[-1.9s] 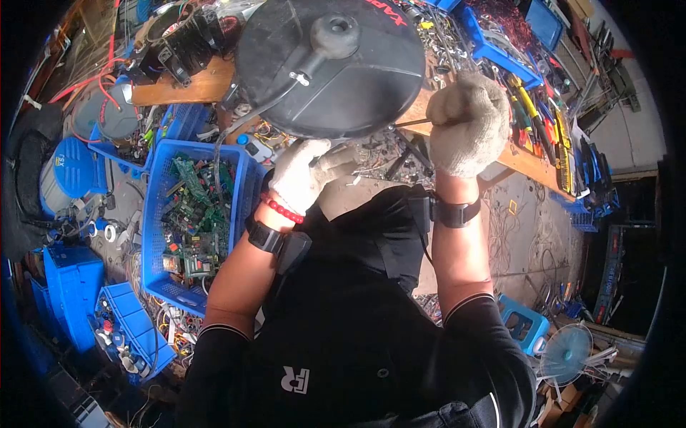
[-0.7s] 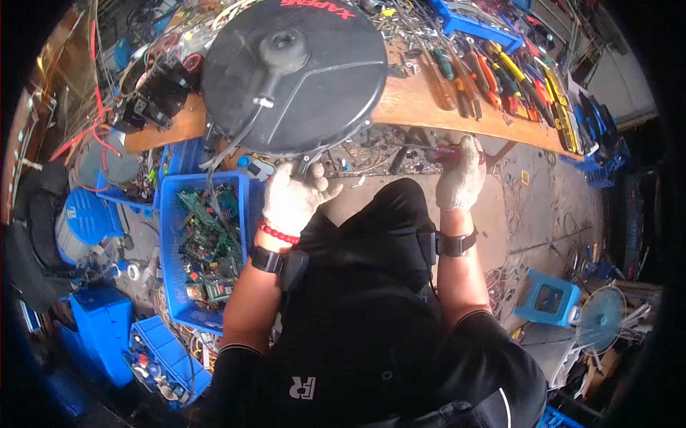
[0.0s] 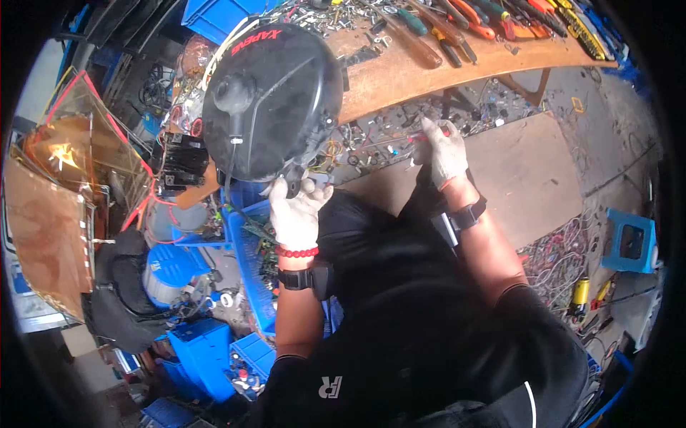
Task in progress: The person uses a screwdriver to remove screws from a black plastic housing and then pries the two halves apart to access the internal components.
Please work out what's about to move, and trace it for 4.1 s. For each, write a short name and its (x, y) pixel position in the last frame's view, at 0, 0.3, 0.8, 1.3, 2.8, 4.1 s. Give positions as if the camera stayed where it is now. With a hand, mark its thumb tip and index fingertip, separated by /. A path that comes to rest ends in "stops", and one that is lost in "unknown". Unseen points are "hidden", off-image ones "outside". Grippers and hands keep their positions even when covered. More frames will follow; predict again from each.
round black plastic housing: (272, 103) (272, 102) (286, 106) (299, 95) (296, 93) (253, 67)
red-handled screwdriver: (413, 138) (374, 148) (362, 149) (356, 154) (347, 154) (320, 67)
left hand: (271, 179)/(302, 170) (234, 180)/(258, 173) (282, 182)/(254, 171) (307, 165)/(307, 149) (306, 154)/(307, 122) (229, 98)/(208, 26)
right hand: (426, 120)/(429, 127) (400, 132)/(393, 137) (387, 136)/(378, 143) (375, 144)/(370, 153) (368, 144)/(361, 152) (363, 71)/(346, 70)

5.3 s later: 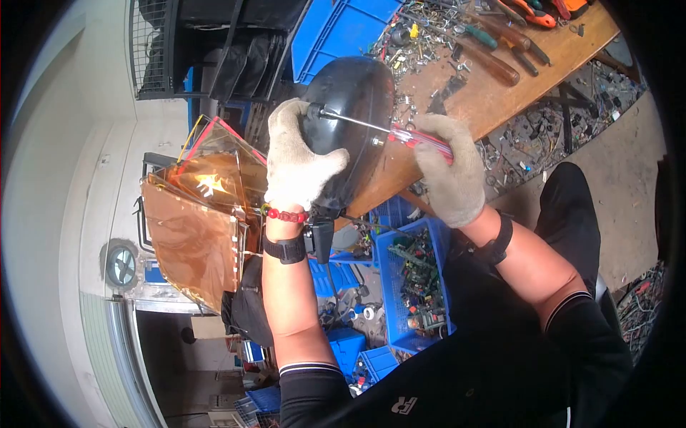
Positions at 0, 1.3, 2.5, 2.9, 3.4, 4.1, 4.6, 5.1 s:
round black plastic housing: (347, 128) (345, 123) (339, 121) (344, 121) (340, 120) (336, 117) (342, 115) (349, 126)
red-handled screwdriver: (394, 133) (401, 126) (407, 115) (415, 113) (408, 129) (411, 131) (417, 137) (426, 149)
left hand: (338, 152)/(304, 104) (339, 153)/(305, 107) (341, 158)/(308, 112) (346, 158)/(315, 109) (342, 157)/(309, 114) (344, 155)/(315, 115) (348, 158)/(321, 120) (360, 167)/(333, 131)
right hand: (419, 144)/(420, 123) (433, 125)/(435, 105) (439, 112)/(434, 102) (448, 97)/(440, 105) (440, 132)/(434, 122) (440, 125)/(429, 120) (442, 140)/(432, 136) (448, 125)/(444, 133)

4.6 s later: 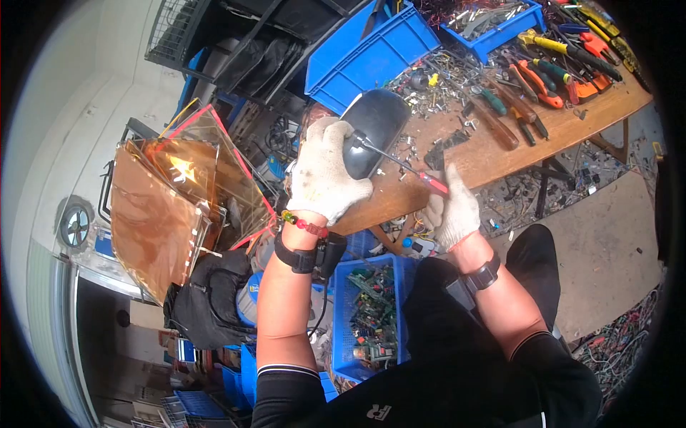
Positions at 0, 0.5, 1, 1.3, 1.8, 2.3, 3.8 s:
round black plastic housing: (368, 137) (371, 149) (391, 175) (389, 178) (377, 178) (371, 186) (356, 189)
red-handled screwdriver: (420, 175) (428, 187) (452, 257) (449, 212) (449, 219) (455, 220) (429, 250)
left hand: (361, 178)/(348, 135) (368, 189)/(356, 148) (418, 217)/(410, 170) (415, 217)/(397, 176) (418, 220)/(400, 182) (421, 221)/(407, 186) (405, 221)/(405, 199)
right hand: (443, 183)/(433, 177) (453, 171)/(446, 177) (436, 212)/(434, 208) (431, 207)/(433, 195) (430, 211)/(432, 204) (441, 203)/(442, 202) (423, 208)/(423, 211)

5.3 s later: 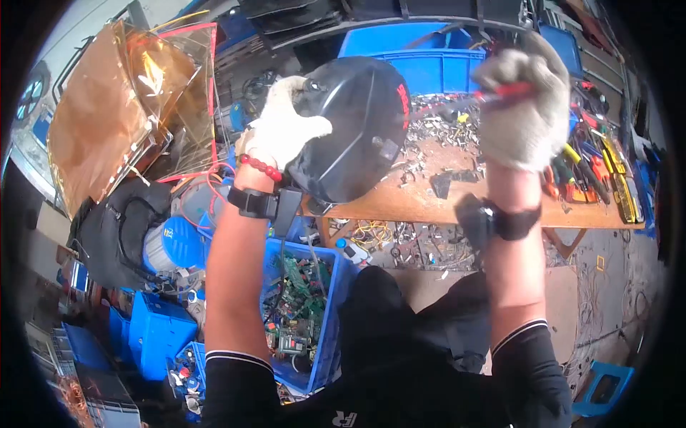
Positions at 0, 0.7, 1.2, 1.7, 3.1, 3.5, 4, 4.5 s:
round black plastic housing: (348, 128) (333, 133) (349, 132) stops
red-handled screwdriver: (477, 98) (351, 95) (381, 103) (388, 104) (389, 111) (389, 111) (393, 109) (369, 129)
left hand: (324, 128)/(303, 83) (316, 136)/(289, 95) (325, 135)/(304, 97) (329, 135)/(303, 89) (329, 133)/(307, 89) (327, 132)/(307, 92) (328, 132)/(309, 92) (332, 135)/(313, 85)
right hand: (541, 64)/(530, 37) (370, 80)/(383, 70) (409, 94)/(419, 89) (419, 94)/(423, 91) (421, 115)/(427, 95) (412, 119)/(422, 98) (423, 109)/(420, 101) (410, 114)/(405, 110)

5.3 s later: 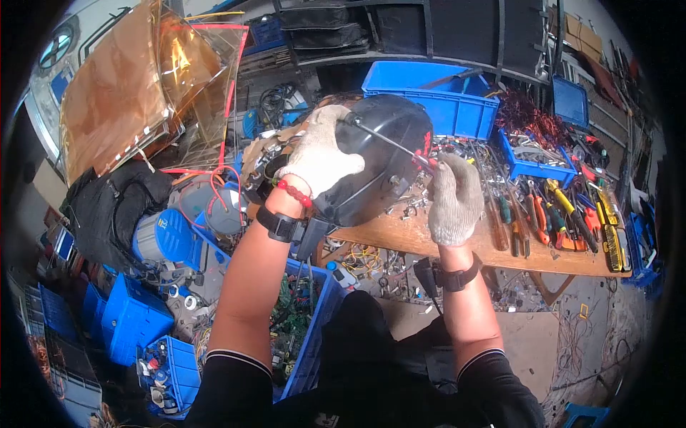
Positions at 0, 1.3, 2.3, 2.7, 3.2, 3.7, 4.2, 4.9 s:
red-handled screwdriver: (416, 156) (414, 160) (412, 160) (410, 160) (412, 158) (416, 157) (451, 187) (476, 230)
right hand: (434, 170)/(441, 162) (433, 177)/(443, 159) (425, 176)/(441, 158) (427, 176)/(434, 159) (429, 170)/(442, 152) (438, 168)/(445, 151) (470, 206)/(476, 193) (491, 237)/(500, 230)

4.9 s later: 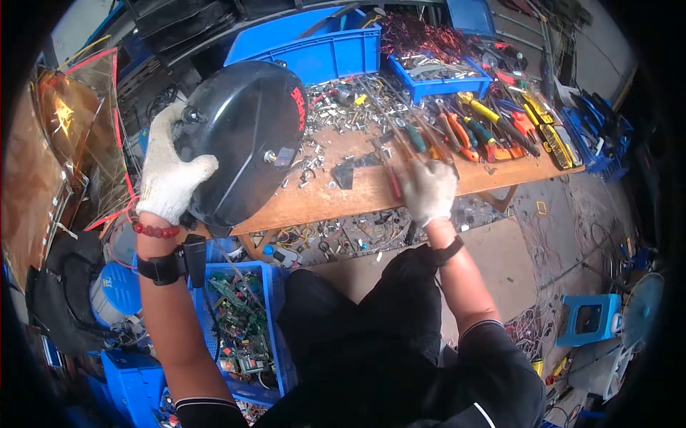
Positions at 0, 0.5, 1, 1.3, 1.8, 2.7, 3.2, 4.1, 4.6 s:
round black plastic housing: (241, 141) (240, 143) (223, 134) (216, 137) (217, 130) (208, 138) (208, 137) (229, 133) (234, 131)
long brown-handled screwdriver: (428, 135) (427, 134) (469, 126) (474, 100) (370, 74) (327, 81) (336, 63) (107, 305) (133, 255)
left hand: (206, 159)/(186, 108) (213, 158)/(189, 111) (212, 157)/(185, 118) (209, 155)/(184, 115) (204, 156)/(183, 111) (195, 164)/(173, 123) (199, 164)/(178, 121) (223, 158)/(210, 111) (228, 156)/(216, 107)
right hand: (405, 176)/(414, 165) (437, 152)/(445, 146) (503, 117)/(498, 121) (515, 99)/(512, 100) (513, 36)/(500, 26) (501, 57)/(497, 49) (589, 90)/(582, 26) unknown

